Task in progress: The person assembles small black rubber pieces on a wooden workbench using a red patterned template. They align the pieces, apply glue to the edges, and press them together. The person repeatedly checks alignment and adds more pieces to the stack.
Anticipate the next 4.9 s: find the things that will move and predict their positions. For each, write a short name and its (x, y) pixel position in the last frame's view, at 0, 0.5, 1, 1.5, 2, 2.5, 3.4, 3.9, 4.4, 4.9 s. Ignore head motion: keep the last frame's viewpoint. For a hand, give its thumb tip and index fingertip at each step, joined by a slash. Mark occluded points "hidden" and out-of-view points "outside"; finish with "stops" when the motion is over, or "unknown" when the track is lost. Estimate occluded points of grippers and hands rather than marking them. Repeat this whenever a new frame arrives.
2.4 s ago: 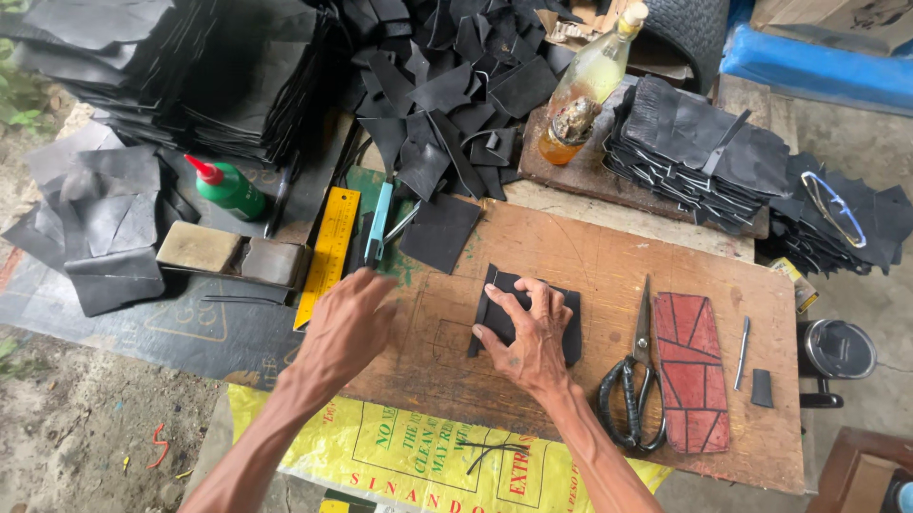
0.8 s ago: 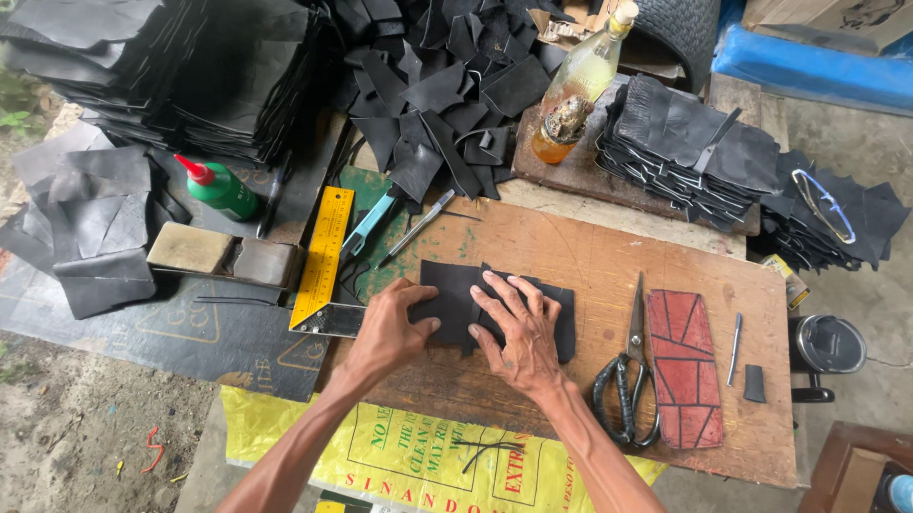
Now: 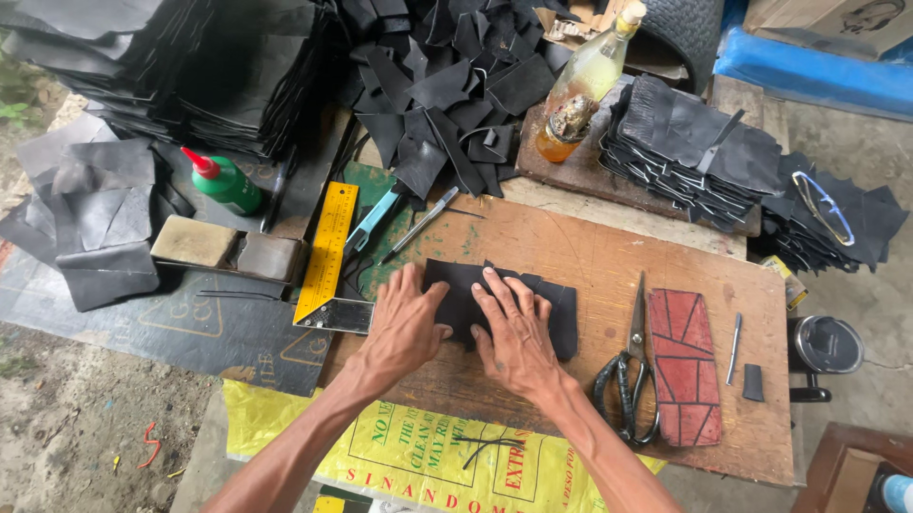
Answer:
square black rubber piece: (454, 301) (449, 268) stops
red patterned template: (685, 366) (683, 365) (756, 380) (503, 360) (513, 305) (495, 311) stops
left hand: (440, 335)/(438, 286) (444, 314)/(436, 282) (450, 329)/(452, 308) (439, 327)/(427, 302) (450, 283)/(439, 271) (437, 294)/(424, 286) (435, 290)/(420, 283) (434, 294)/(420, 285) (433, 293)/(416, 289) (435, 289)/(407, 294)
right hand: (478, 332)/(477, 287) (672, 416)/(726, 385) (794, 426)/(816, 425) (558, 356)/(576, 317) (569, 309)/(590, 271) (553, 329)/(560, 308) (567, 328)/(563, 303) stops

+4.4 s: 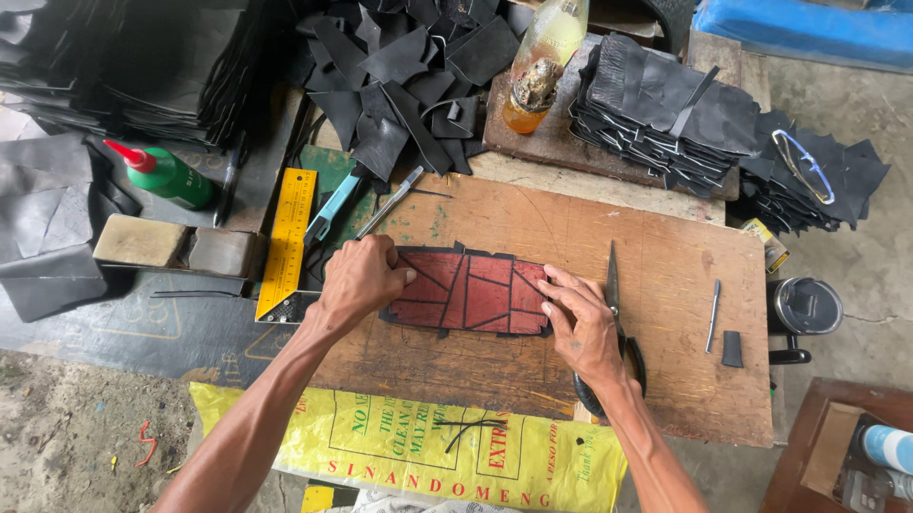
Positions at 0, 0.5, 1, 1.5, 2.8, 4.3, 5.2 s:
square black rubber piece: (419, 252) (419, 252) (419, 252) (419, 252) (419, 252) (398, 273) (395, 276)
left hand: (407, 278)/(390, 275) (409, 274)/(380, 280) (412, 297)/(408, 271) (389, 309)/(409, 276) (381, 304)/(405, 269) (390, 301)/(384, 271) (380, 306)/(379, 274)
right hand: (547, 307)/(541, 283) (547, 308)/(542, 284) (540, 315)/(542, 286) (549, 310)/(541, 285) (551, 311)/(545, 290) (458, 315)/(472, 265) (460, 312)/(457, 268)

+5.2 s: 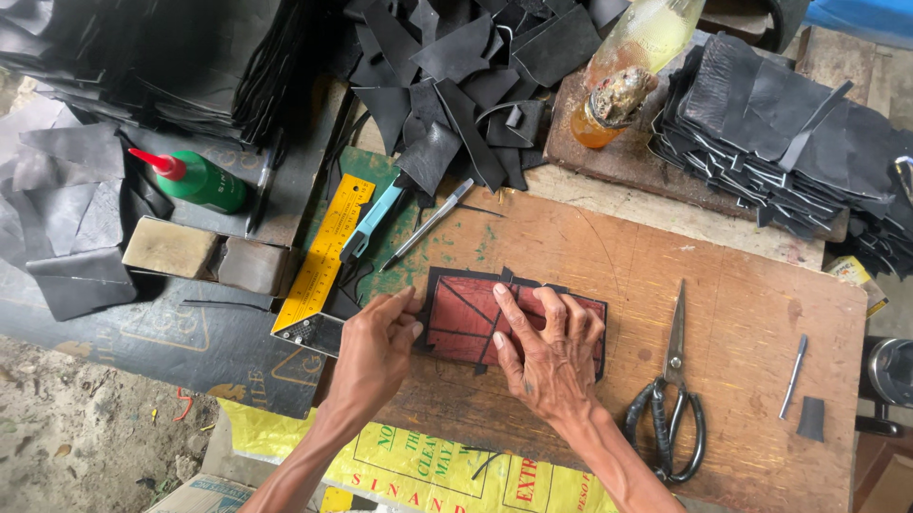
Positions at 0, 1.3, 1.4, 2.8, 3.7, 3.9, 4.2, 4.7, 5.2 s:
left hand: (413, 325)/(415, 288) (414, 320)/(427, 282) (415, 320)/(427, 283) (429, 303)/(428, 267) (428, 273)/(425, 264) (409, 283)/(413, 274) (420, 316)/(420, 292) stops
right hand: (499, 339)/(500, 292) (489, 374)/(498, 306) (488, 373)/(499, 306) (492, 362)/(501, 305) stops

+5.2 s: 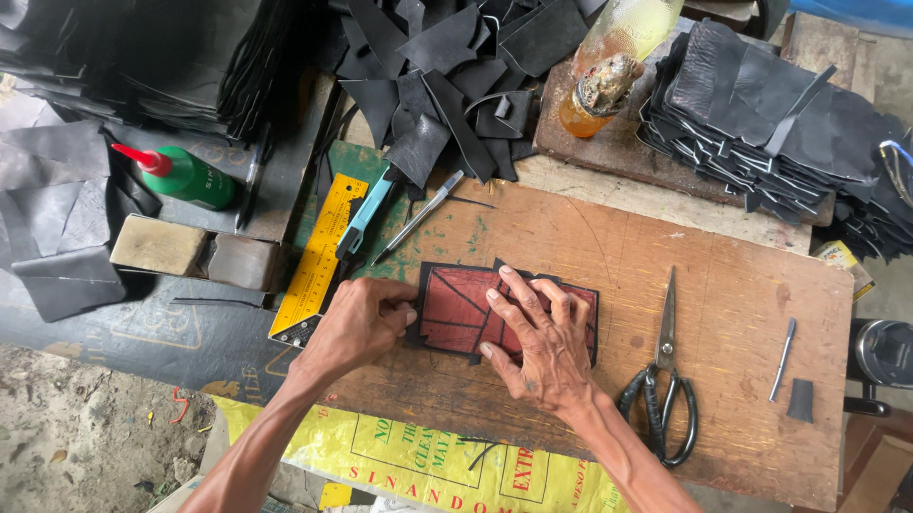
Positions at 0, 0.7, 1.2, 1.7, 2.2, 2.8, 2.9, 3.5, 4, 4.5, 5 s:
left hand: (408, 312)/(413, 292) (407, 311)/(414, 290) (407, 309)/(420, 289) (408, 311)/(414, 302) (494, 328)/(511, 295) (498, 338)/(537, 310) (496, 339)/(533, 311) (492, 341)/(521, 311) (491, 318)/(499, 290) stops
right hand: (485, 354)/(492, 295) (484, 353)/(492, 296) (486, 350)/(493, 295) (486, 352)/(493, 294) (507, 339)/(518, 297) (599, 371)/(612, 307) (593, 363)/(603, 299) (568, 374)/(587, 308) (581, 369)/(574, 323) (591, 359)/(578, 323) (590, 357)/(578, 323)

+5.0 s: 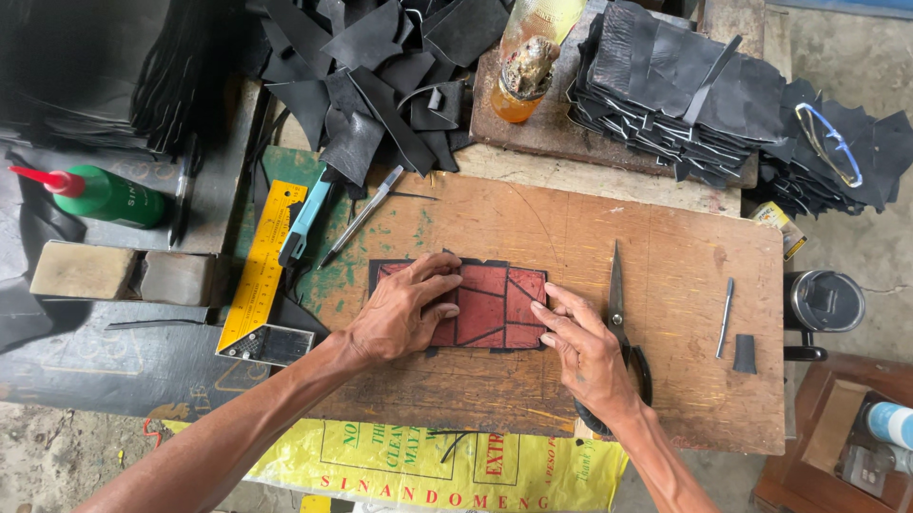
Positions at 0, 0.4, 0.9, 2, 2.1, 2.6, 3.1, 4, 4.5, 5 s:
clear ballpoint pen: (362, 215) (362, 215) (362, 215) (362, 215) (362, 215) (362, 215) (362, 215) (362, 215) (372, 198) (593, 336)
left hand: (451, 312)/(457, 283) (452, 312)/(460, 284) (449, 304)/(461, 282) (450, 354)/(470, 286) (449, 353)/(469, 285) (451, 342)/(464, 285) (441, 304)/(466, 265) (395, 323)/(382, 268) (346, 232)/(348, 223) (543, 309)/(562, 305)
right hand: (550, 337)/(534, 305) (548, 336)/(532, 305) (500, 331)/(506, 286) (517, 350)/(512, 304) (517, 351)/(513, 304) (519, 349)/(513, 307) (444, 325)/(477, 270) (427, 331)/(444, 261) (416, 323)/(445, 260) (423, 320)/(440, 265)

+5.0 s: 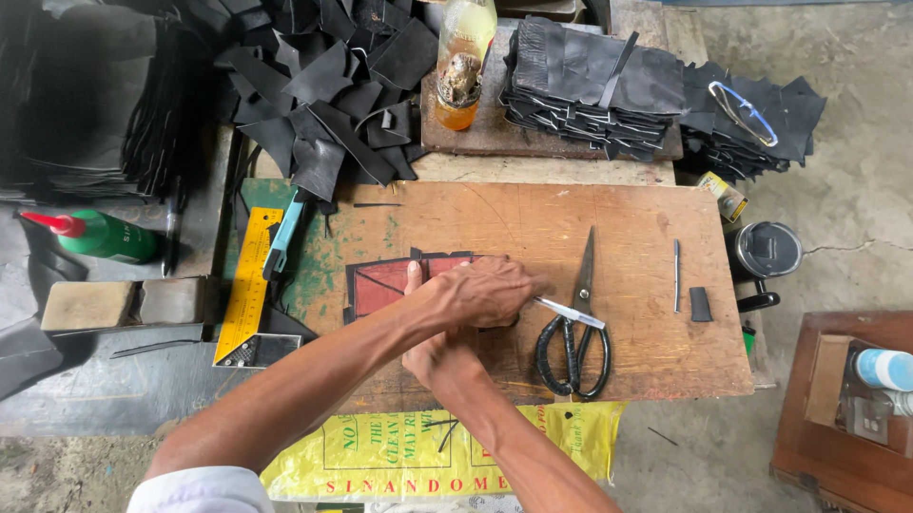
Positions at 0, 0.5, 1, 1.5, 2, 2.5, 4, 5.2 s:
clear ballpoint pen: (561, 309) (536, 269) (531, 321) (537, 327) (546, 318) (540, 301) (541, 301) (529, 276)
left hand: (515, 295)/(533, 290) (517, 293)/(527, 287) (493, 321)/(507, 320) (496, 328)/(497, 329) (505, 323)/(506, 312) (509, 311)/(534, 304) (494, 315)/(505, 315) (511, 304)/(523, 293)
right hand: (408, 324)/(416, 270) (404, 309)/(416, 268) (401, 320)/(408, 274) (400, 323)/(407, 275) (401, 322)/(407, 274) (396, 324)/(402, 275) (394, 328)/(397, 274) (402, 326)/(413, 267)

